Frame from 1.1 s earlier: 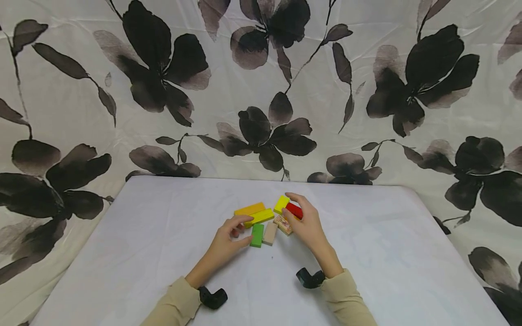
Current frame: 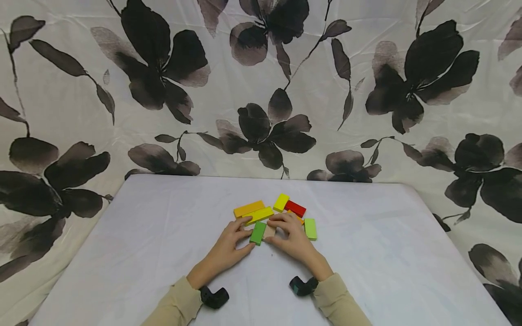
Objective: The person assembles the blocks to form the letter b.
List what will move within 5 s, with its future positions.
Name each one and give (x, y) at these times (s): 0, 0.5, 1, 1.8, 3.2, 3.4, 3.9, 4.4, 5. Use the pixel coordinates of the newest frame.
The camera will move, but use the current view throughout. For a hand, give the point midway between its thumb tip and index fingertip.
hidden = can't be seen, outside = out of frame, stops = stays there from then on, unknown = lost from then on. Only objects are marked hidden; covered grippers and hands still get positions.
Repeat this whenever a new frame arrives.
green block: (258, 233) (258, 235) (250, 257) (250, 293) (249, 300) stops
plain wooden block: (269, 232) (269, 233) (269, 232) (268, 231) (268, 231) (268, 232) (264, 235) (259, 239) (254, 252)
left hand: (248, 235) (252, 239) (246, 261) (248, 291) (247, 302) stops
right hand: (259, 229) (259, 230) (259, 231) (259, 231) (258, 230) (258, 230) (254, 234) (249, 240) (243, 255)

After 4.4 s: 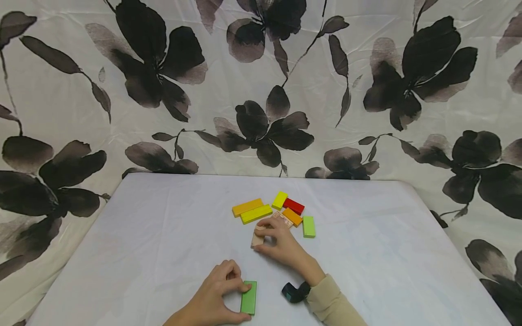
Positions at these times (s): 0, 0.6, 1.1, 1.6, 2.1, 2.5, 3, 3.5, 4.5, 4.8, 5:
plain wooden block: (258, 237) (252, 250) (251, 260) (250, 266) stops
right hand: (247, 239) (241, 253) (239, 263) (240, 266) (240, 268) (240, 269) (243, 255) (253, 209) (243, 212) (243, 214) (245, 219)

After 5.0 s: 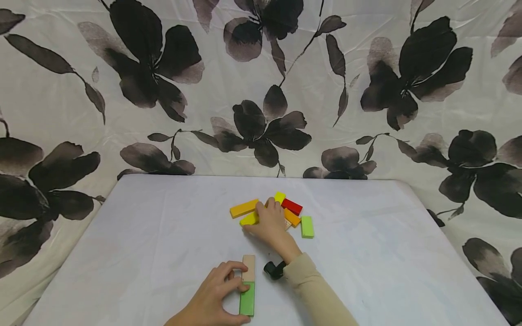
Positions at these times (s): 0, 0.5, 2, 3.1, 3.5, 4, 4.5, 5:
long yellow block: (253, 218) (255, 222) (250, 237) stops
right hand: (243, 220) (247, 222) (243, 236) (243, 231) (244, 207) (231, 211) (235, 211) (244, 206)

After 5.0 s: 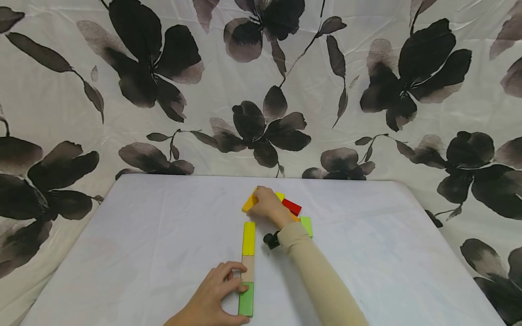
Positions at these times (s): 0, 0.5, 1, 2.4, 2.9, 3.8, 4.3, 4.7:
right hand: (243, 206) (242, 205) (240, 208) (240, 209) (240, 209) (240, 209) (253, 202) (290, 195)

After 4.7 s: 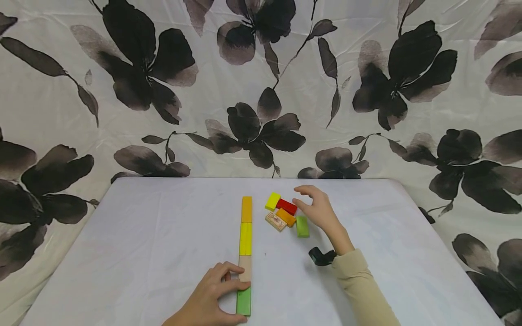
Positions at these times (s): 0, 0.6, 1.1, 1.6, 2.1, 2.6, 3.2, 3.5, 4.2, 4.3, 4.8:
light green block: (302, 226) (302, 225) (302, 227) (298, 240) (289, 249) (280, 250) (273, 244) (270, 242) (266, 241) stops
right hand: (286, 194) (294, 219) (292, 223) (289, 237) (278, 246) (269, 248) (262, 243) (259, 241) stops

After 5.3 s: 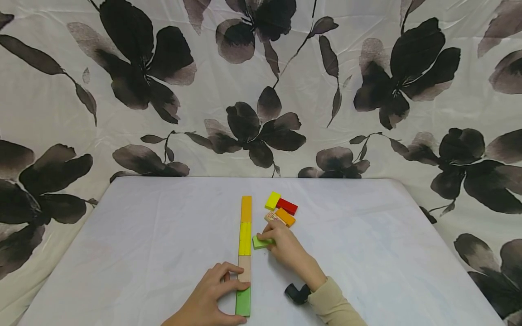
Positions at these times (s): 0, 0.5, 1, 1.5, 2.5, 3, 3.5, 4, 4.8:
wooden block with printed picture: (272, 216) (272, 216) (272, 216) (272, 216) (275, 223) (285, 231) (298, 241) (300, 245) (297, 246)
right hand: (255, 239) (254, 241) (254, 241) (253, 239) (267, 224) (280, 232) (292, 242) (293, 247) (288, 247)

